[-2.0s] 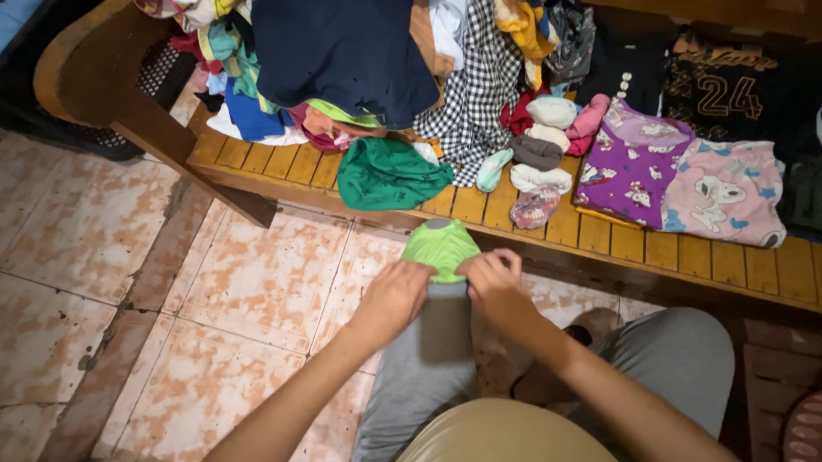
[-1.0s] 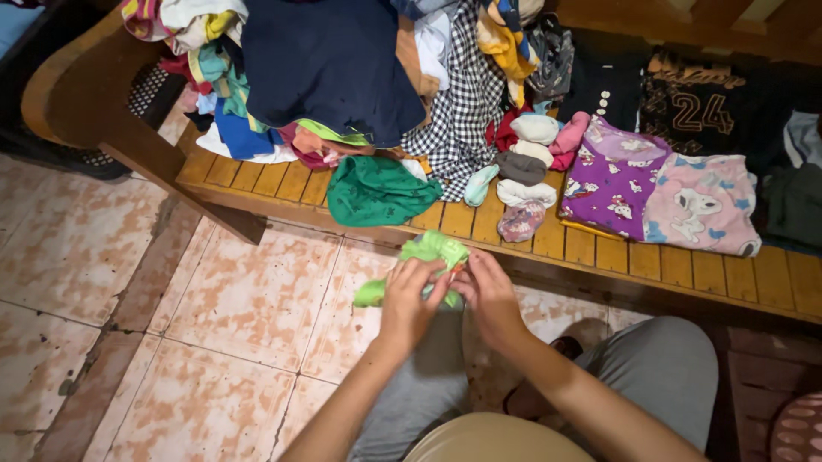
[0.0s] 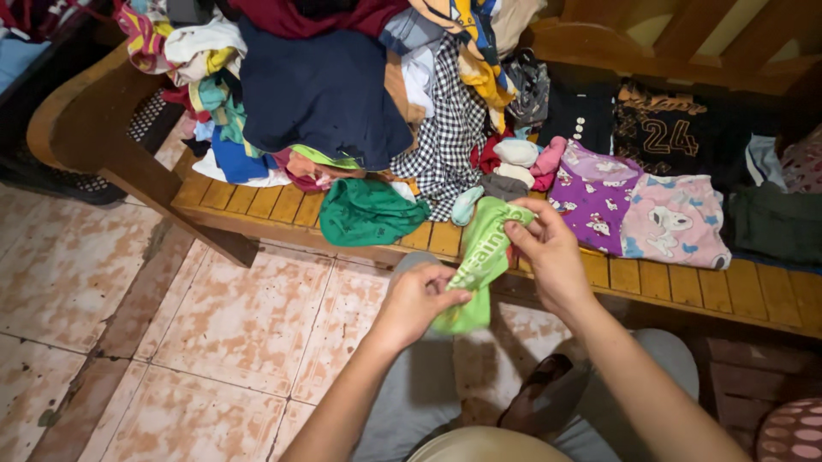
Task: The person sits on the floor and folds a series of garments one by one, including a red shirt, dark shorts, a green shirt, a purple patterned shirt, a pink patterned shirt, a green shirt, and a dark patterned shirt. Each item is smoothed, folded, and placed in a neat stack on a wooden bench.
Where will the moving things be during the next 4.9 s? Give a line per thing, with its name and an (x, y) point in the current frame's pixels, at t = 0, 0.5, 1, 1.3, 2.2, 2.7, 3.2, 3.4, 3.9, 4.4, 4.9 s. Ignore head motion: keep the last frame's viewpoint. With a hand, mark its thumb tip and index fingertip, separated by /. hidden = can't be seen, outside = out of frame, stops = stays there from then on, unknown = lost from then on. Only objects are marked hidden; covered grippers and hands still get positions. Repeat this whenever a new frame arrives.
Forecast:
small lime green garment: (480, 259) (474, 253) (484, 263) (513, 273) (495, 270) (520, 285) (496, 277) (503, 289) (522, 273) (572, 258) (567, 253)
rolled pink patterned garment: (508, 233) (508, 233) (508, 233) (508, 233) (508, 233) (508, 233) (508, 233) (508, 233) (508, 230) (534, 153) (526, 152)
left hand: (465, 300)/(454, 279) (465, 267)/(474, 251) (450, 264)/(450, 244) (497, 263)/(516, 230) (505, 241)/(491, 253) (521, 296)/(517, 283) (483, 253)/(486, 245) (496, 243)/(502, 238) (505, 240)/(495, 219) (518, 169)/(521, 151) (513, 204)/(510, 158)
right hand: (509, 225)/(509, 207) (500, 257)/(486, 235) (512, 263)/(508, 244) (523, 273)/(542, 255) (500, 293)/(518, 270) (537, 284)/(530, 273) (507, 292)/(514, 281) (518, 278)/(502, 281) (553, 276)/(537, 275) (580, 277)/(585, 263) (571, 276)/(589, 256)

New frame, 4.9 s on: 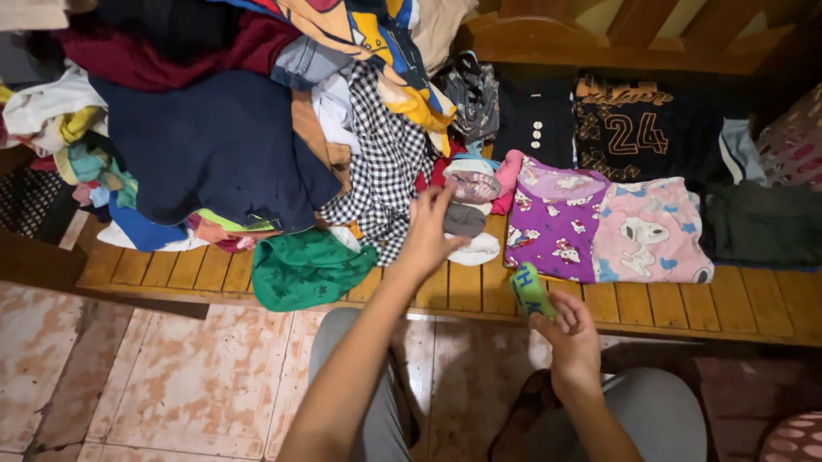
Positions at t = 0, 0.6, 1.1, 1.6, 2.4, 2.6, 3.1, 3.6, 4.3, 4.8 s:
small lime green garment: (530, 291) (480, 209) stops
dark cartoon-print garment: (470, 99) (470, 99) (470, 99) (470, 99) (552, 51) (542, 197) (403, 378) (504, 431) (515, 381) (503, 357)
left hand: (466, 242)/(455, 192) (475, 253)/(473, 227) (482, 257)/(463, 196) (515, 220)/(499, 160) (518, 47)/(523, 8) (479, 202)/(465, 110) (349, 372)/(315, 333) (452, 369)/(463, 354) (466, 381)/(458, 352) (464, 326)/(518, 322)
right hand: (537, 318)/(554, 292) (501, 228)/(500, 207) (491, 232)/(479, 201) (516, 217)/(533, 189) (561, 235)/(598, 199) (566, 263)/(583, 229) (499, 343)/(481, 338) (574, 372)/(567, 358) (584, 357)/(522, 350) (525, 347)/(504, 337)

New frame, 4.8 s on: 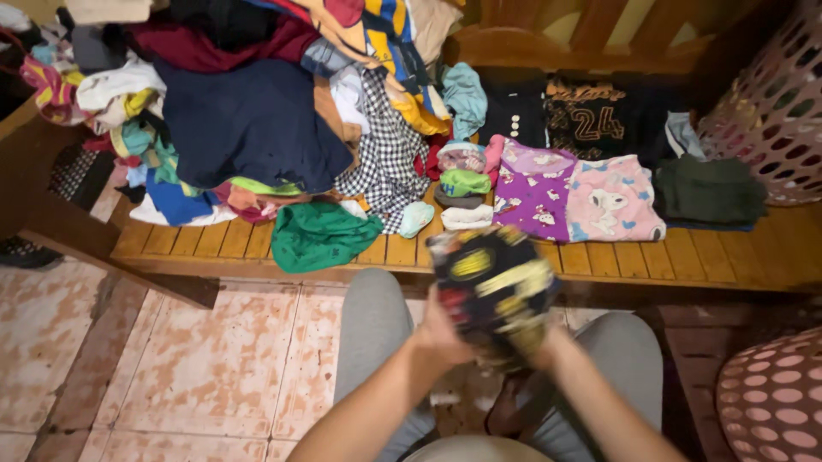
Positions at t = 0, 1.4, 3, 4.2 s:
dark cartoon-print garment: (495, 293) (491, 302) (543, 232) (561, 242)
left hand: (463, 249)/(506, 243) (410, 273)/(429, 251) (372, 175)/(402, 174) (304, 208)/(320, 187)
right hand: (512, 294)/(494, 290) (606, 211)/(588, 231) (699, 180)/(684, 169) unknown

